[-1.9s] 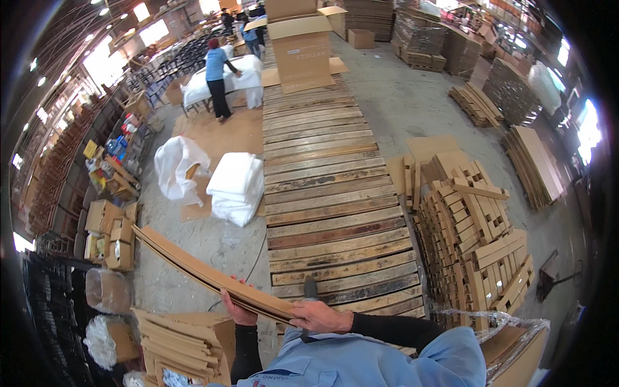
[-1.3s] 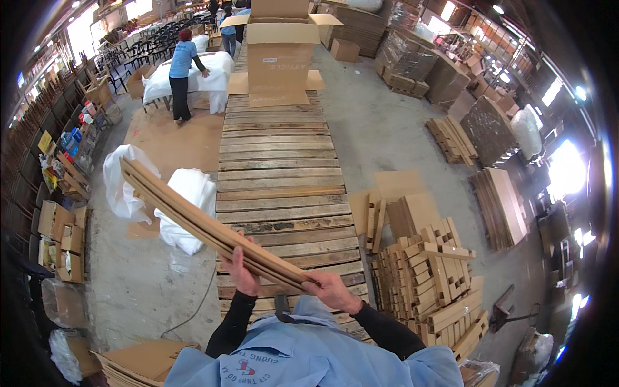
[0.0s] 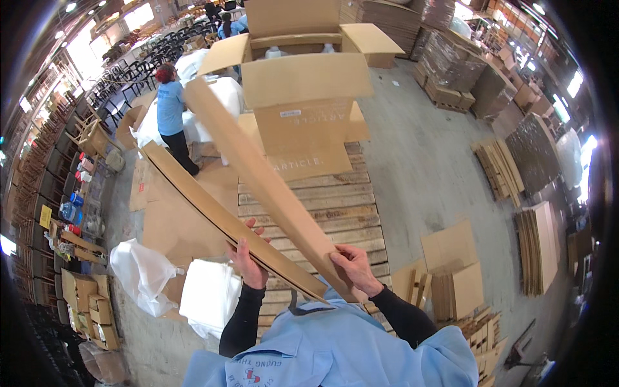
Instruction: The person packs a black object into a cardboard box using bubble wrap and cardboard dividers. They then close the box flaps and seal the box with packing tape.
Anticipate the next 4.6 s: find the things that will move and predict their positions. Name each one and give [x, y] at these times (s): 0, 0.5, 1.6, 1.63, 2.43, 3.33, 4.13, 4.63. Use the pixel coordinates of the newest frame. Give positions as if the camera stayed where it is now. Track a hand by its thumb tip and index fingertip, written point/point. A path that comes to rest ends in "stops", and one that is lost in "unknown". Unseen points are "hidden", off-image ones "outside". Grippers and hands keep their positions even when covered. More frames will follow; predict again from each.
short cardboard edge protector: [232, 224] [184, 148] [263, 35] [266, 34] [312, 46] [348, 42] stops
short cardboard edge protector: [226, 230] [178, 159] [257, 44] [260, 43] [275, 53] [264, 44] stops
long cardboard edge protector: [271, 189] [297, 93] [291, 48] stops
left hand: [239, 237]/[238, 221] [186, 157]/[182, 158] [262, 43]/[260, 48] [265, 41]/[263, 47] [272, 47]/[270, 46] [310, 35]/[309, 28] [311, 43]/[312, 37] [312, 45]/[313, 37]
right hand: [331, 255]/[327, 246] [301, 113]/[305, 111] [265, 49]/[267, 49] [266, 47]/[269, 47] [316, 54]/[313, 51] [352, 47]/[349, 41] [355, 47]/[351, 40] [340, 45]/[339, 35]

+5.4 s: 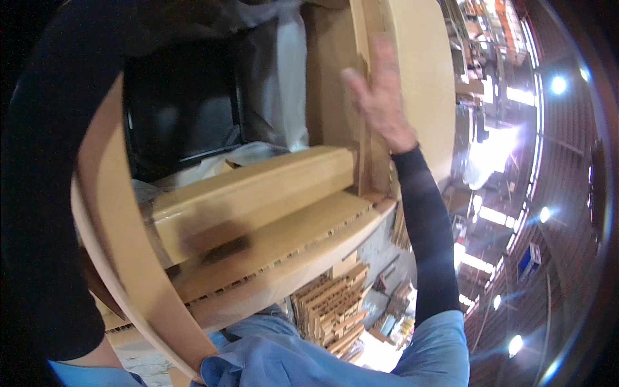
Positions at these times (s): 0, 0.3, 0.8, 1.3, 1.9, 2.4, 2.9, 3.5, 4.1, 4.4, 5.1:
short cardboard edge protector: [372, 92] [378, 82] [371, 73] [376, 64] [376, 79] stops
short cardboard edge protector: hidden hidden hidden hidden [76, 143] [47, 141] hidden [13, 190] [32, 194] hidden [33, 235]
right hand: [343, 73]/[376, 34] [331, 48]/[355, 15] [313, 56]/[336, 22] [319, 45]/[337, 21] [33, 140]/[42, 80] [27, 119]/[33, 101] unknown

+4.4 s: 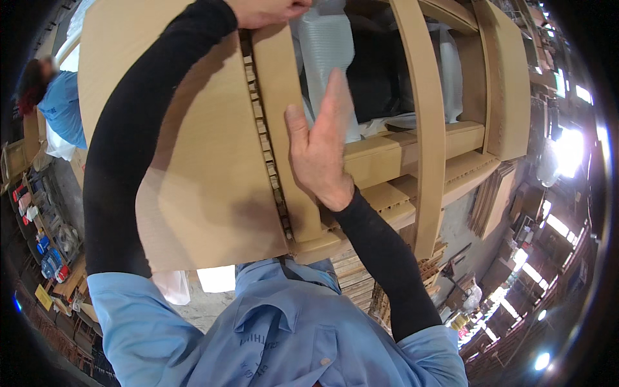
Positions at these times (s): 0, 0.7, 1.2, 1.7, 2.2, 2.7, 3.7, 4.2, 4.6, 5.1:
short cardboard edge protector: [283, 106] [290, 124] [271, 110] [272, 77] [281, 81] [292, 129] [282, 110] stops
long cardboard edge protector: [429, 111] [429, 111] [429, 111] [429, 111] [429, 111] [429, 111] [429, 111] [414, 118] [409, 114] [447, 104]
left hand: [300, 9]/[285, 9] [324, 80]/[310, 66] [332, 119]/[300, 108] [328, 193]/[310, 184] [343, 206]/[334, 201] [214, 71]/[218, 91] [277, 142]/[269, 139] [335, 205]/[323, 212] [338, 212]/[329, 218] [376, 210]/[362, 190]
right hand: [290, 112]/[326, 69] [317, 203]/[295, 181] [311, 198]/[282, 167] outside outside [301, 102]/[318, 64] [338, 134]/[368, 96] [401, 155]/[431, 115] [404, 156]/[422, 114] [446, 162]/[456, 120]

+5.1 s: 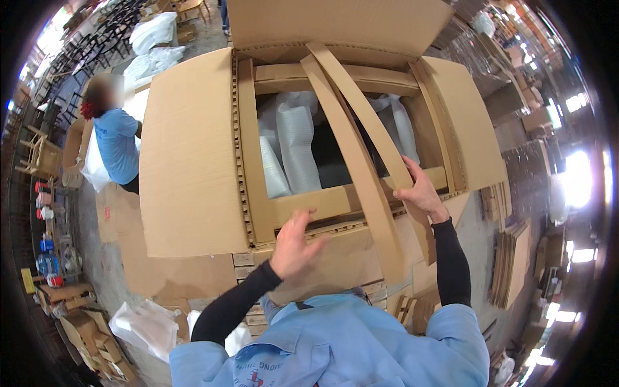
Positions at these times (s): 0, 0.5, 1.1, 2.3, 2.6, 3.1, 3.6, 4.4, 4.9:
short cardboard edge protector: [440, 121] [440, 121] [440, 121] [440, 121] [440, 121] [440, 121] [440, 121] [436, 137] [427, 135]
short cardboard edge protector: [251, 150] [251, 150] [251, 150] [251, 150] [246, 160] [245, 184] [255, 185] [362, 151] [362, 151]
long cardboard edge protector: [384, 143] [387, 109] [352, 100] [382, 103] stops
long cardboard edge protector: [362, 166] [358, 187] [312, 241] [336, 200] [333, 218] [336, 225] [339, 226] [398, 201] [387, 194]
left hand: [325, 235]/[313, 220] [351, 163]/[353, 164] [268, 221]/[282, 205] [286, 165]/[280, 168] [280, 197]/[260, 191] [266, 190]/[264, 185] [264, 193]/[261, 189] [433, 151]/[421, 155] [433, 141]/[429, 143]
right hand: [396, 193]/[401, 157] [435, 161]/[432, 131] [393, 118]/[381, 97] [422, 191]/[405, 171] [382, 208]/[375, 191] [370, 227]/[361, 201] [367, 226]/[356, 206] [351, 227]/[357, 218] [337, 215]/[341, 201]

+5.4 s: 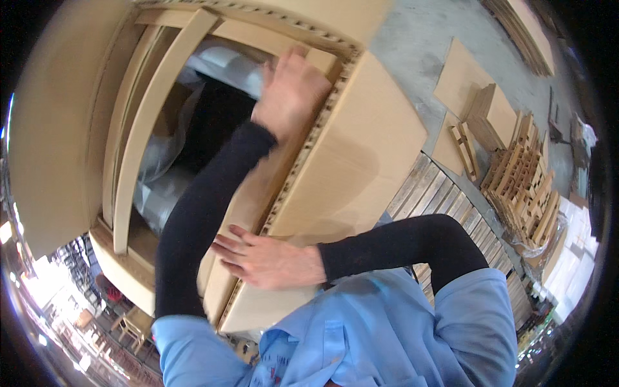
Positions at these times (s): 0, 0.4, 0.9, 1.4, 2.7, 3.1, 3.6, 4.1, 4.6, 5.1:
short cardboard edge protector: [242, 31] [242, 31] [250, 26] [253, 26] outside stops
long cardboard edge protector: [145, 116] [145, 116] [145, 116] [145, 116] [145, 116] [145, 116] [145, 116] [116, 139] [114, 116] [109, 127]
long cardboard edge protector: [256, 189] [264, 183] [265, 176] [281, 156] [267, 246] [254, 260] [274, 240] stops
left hand: [292, 51]/[282, 29] [320, 93]/[307, 89] [274, 47]/[266, 55] [260, 18]/[263, 22] [222, 280]/[216, 276] [154, 299]/[149, 293] [155, 252]/[141, 256] [141, 233]/[119, 240] [150, 238]/[139, 231] [111, 204]/[106, 198]
right hand: [246, 268]/[227, 247] [271, 264]/[253, 253] [273, 208]/[269, 182] [270, 202]/[277, 170] [258, 238]/[224, 224] [223, 289]/[200, 286] [200, 251]/[169, 246] [117, 131]/[99, 152] [116, 124]/[100, 140] [115, 141]/[93, 148]

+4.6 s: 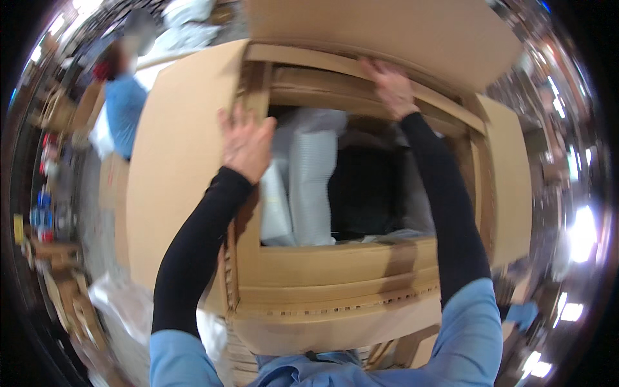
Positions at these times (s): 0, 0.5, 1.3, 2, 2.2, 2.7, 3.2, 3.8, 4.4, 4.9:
long cardboard edge protector: [377, 72] [371, 70] [368, 61] [374, 64] [378, 69] [394, 77] [369, 66] [378, 71] [382, 77] [372, 73]
left hand: [257, 144]/[262, 125] [269, 71]/[275, 62] [269, 64]/[276, 56] [260, 66]/[267, 60] [262, 63]/[270, 56] [405, 77]/[411, 73] [325, 86]/[318, 66] [275, 98]/[276, 72] [264, 104]/[269, 79] [286, 98]/[285, 73]
right hand: [375, 78]/[357, 58] [354, 75]/[351, 49] [408, 32]/[423, 19] [486, 74]/[482, 76] [464, 112]/[472, 103] [472, 139]/[474, 129] [458, 112]/[464, 96] [423, 87]/[424, 81] [453, 81]/[454, 86] [469, 99]/[466, 107]

